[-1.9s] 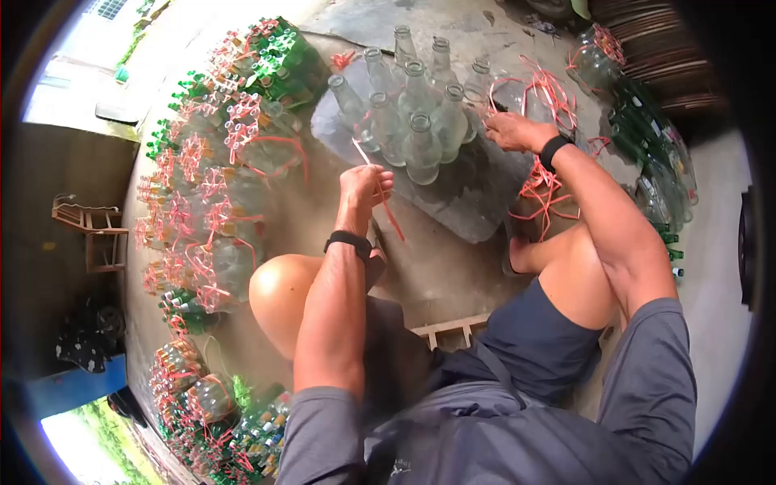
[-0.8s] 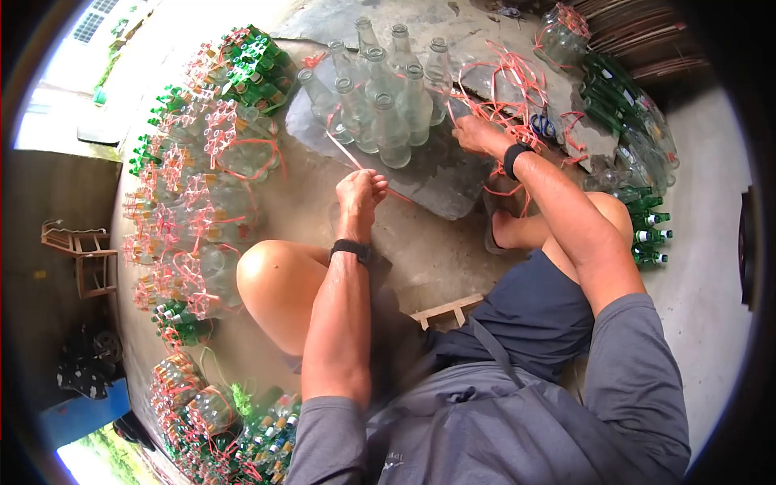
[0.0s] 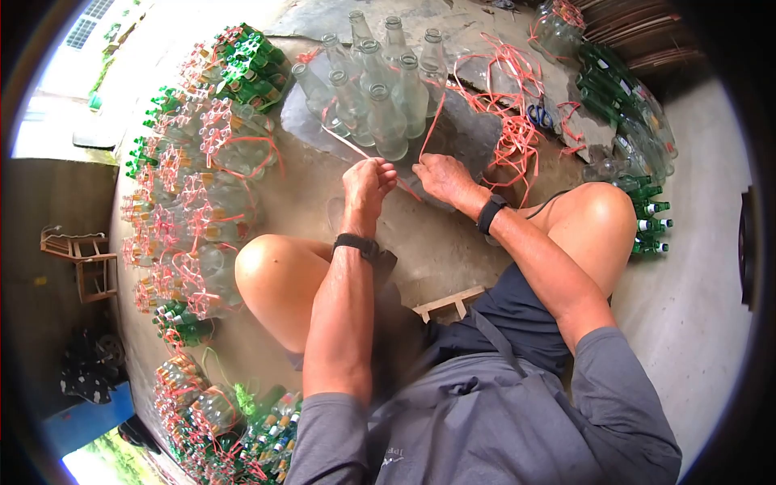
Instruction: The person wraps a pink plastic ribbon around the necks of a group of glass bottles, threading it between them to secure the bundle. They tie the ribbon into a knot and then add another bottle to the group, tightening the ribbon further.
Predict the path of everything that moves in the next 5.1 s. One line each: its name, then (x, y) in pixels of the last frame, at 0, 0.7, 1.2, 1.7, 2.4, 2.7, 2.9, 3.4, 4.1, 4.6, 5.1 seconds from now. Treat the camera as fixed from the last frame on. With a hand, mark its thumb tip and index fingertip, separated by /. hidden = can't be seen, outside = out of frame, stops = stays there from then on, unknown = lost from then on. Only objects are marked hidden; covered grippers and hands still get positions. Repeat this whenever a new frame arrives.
pink plastic ribbon: (361, 152) (408, 168) (401, 163) (402, 163) (407, 160) (404, 161) (402, 160) (402, 162) (408, 159) (400, 158) (406, 155)
left hand: (376, 159)/(383, 160) (386, 158)/(394, 157) (393, 159)/(401, 160) (397, 162)/(401, 164) (404, 165)/(402, 159) (402, 161)/(400, 156) (400, 158)/(396, 156) (400, 158)/(397, 157) (406, 163)/(408, 157) stops
right hand: (416, 166)/(426, 170) (405, 184)/(410, 192) (406, 190)/(403, 204) (415, 162)/(408, 171) (415, 158)/(414, 169) (423, 162)/(423, 175) (421, 169)/(423, 182) (424, 171)/(426, 176) (419, 160)/(422, 179) (410, 138)/(410, 151) (415, 151)/(413, 156)

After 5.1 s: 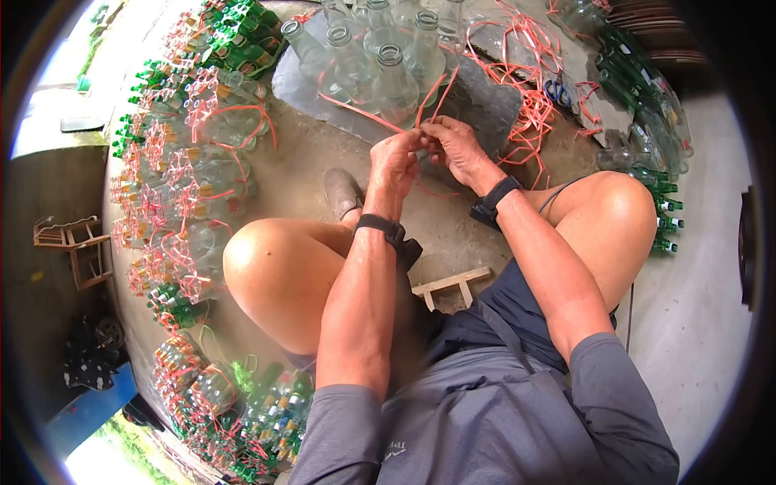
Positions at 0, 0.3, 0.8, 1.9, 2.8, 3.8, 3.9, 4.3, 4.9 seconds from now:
left hand: (418, 132)/(419, 134) (418, 132)/(418, 134) (416, 133)/(417, 142) (395, 131)/(395, 134) (392, 130)/(393, 132) (394, 131)/(395, 133) (394, 130)/(394, 131) (404, 127)/(405, 133) (407, 131)/(409, 141)
right hand: (426, 124)/(423, 129) (425, 125)/(425, 125) (425, 135)/(421, 141) (429, 129)/(425, 124) (421, 123)/(424, 130) (417, 127)/(423, 137) (416, 124)/(425, 135) (412, 138)/(411, 150) (410, 149)/(408, 159)

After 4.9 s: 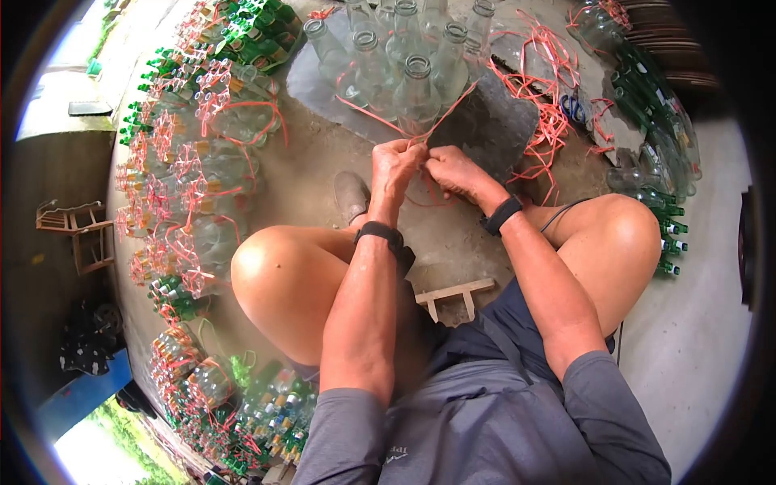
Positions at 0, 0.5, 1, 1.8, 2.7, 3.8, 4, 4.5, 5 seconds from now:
right hand: (426, 160)/(422, 169) (421, 138)/(420, 144) (423, 140)/(422, 142) (424, 142)/(423, 144) (423, 140)/(425, 148) (422, 142)/(421, 147) (424, 142)/(422, 147) (428, 143)/(425, 147) (432, 143)/(427, 145)

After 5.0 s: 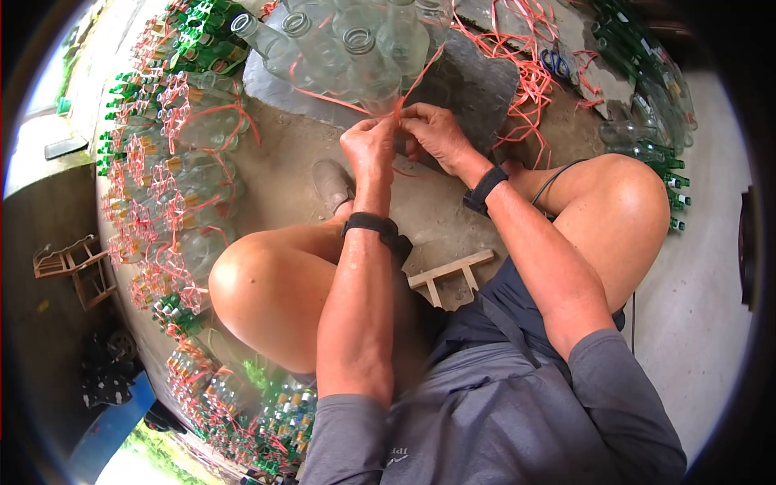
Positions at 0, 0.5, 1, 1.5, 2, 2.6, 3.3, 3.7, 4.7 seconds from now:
left hand: (395, 116)/(391, 122) (395, 120)/(389, 120) (391, 120)/(386, 119) (391, 120)/(388, 119) (388, 122)/(381, 128) (374, 119)/(370, 124) (377, 122)/(376, 129) (377, 121)/(375, 127) (365, 129)/(360, 126)
right hand: (402, 119)/(397, 122) (399, 120)/(392, 121) (400, 121)/(395, 124) (399, 121)/(395, 125) (394, 111)/(395, 125) (405, 106)/(404, 121) (401, 109)/(397, 119) (404, 103)/(401, 115) (446, 67)/(442, 75)

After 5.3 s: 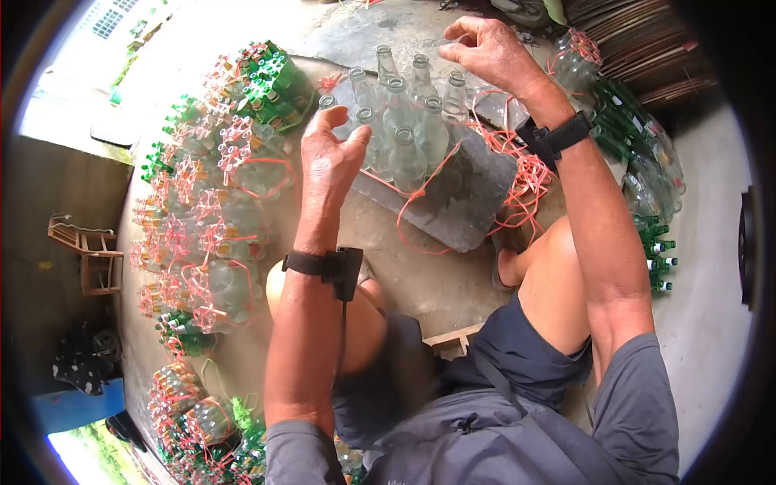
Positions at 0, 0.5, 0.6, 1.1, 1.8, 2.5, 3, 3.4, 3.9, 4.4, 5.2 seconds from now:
clear glass bottle: (453, 104) (423, 89) (424, 89) (422, 89) (425, 89) (426, 89) (426, 90) (427, 88) (430, 87) stops
left hand: (362, 128)/(342, 111) (379, 127)/(370, 118) (383, 127)/(373, 119) (380, 127)/(370, 119) (376, 134)/(367, 124) (370, 141)/(359, 129) (368, 145)/(359, 132) (367, 146)/(358, 134) (366, 148)/(357, 135) (364, 148)/(355, 135) (363, 151)/(349, 139)
right hand: (441, 48)/(446, 37) (414, 76)/(420, 59) (414, 75)/(420, 61) (417, 74)/(429, 66) (415, 71)/(432, 61) (419, 70)/(432, 58) (419, 71)/(433, 56) (421, 70)/(434, 54) (424, 69)/(435, 52) stops

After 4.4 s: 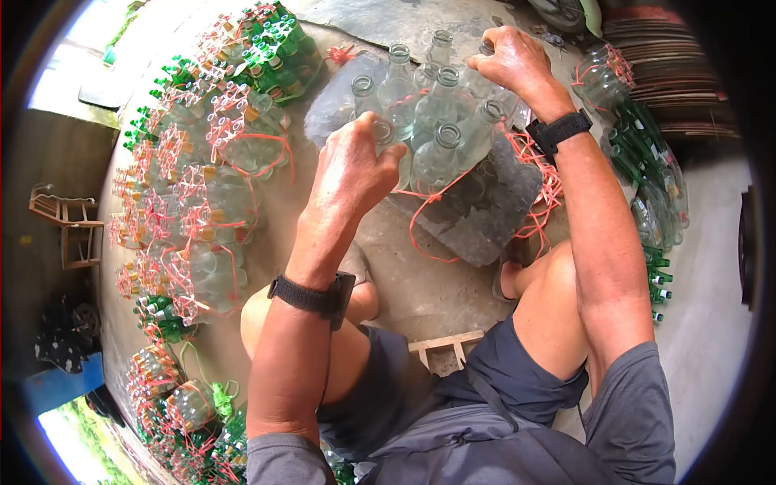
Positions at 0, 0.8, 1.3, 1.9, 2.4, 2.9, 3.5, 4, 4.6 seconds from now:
clear glass bottle: (436, 109) (436, 109) (436, 109) (436, 109) (436, 109) (430, 111) (426, 114) (417, 120) (423, 125)
left hand: (394, 147)/(383, 127) (394, 151)/(375, 132) (388, 149)/(377, 129) (388, 150)/(378, 129) (389, 150)/(379, 129) (388, 150)/(379, 131) (391, 149)/(381, 129) (393, 148)/(382, 131) (401, 138)/(389, 112)
right hand: (474, 61)/(489, 41) (477, 61)/(490, 41) (479, 60)/(493, 38) (473, 57)/(487, 41) (461, 23)/(488, 26) (437, 93)/(450, 74) (425, 88)/(449, 76) (411, 100)/(430, 83) (404, 103)/(424, 89)

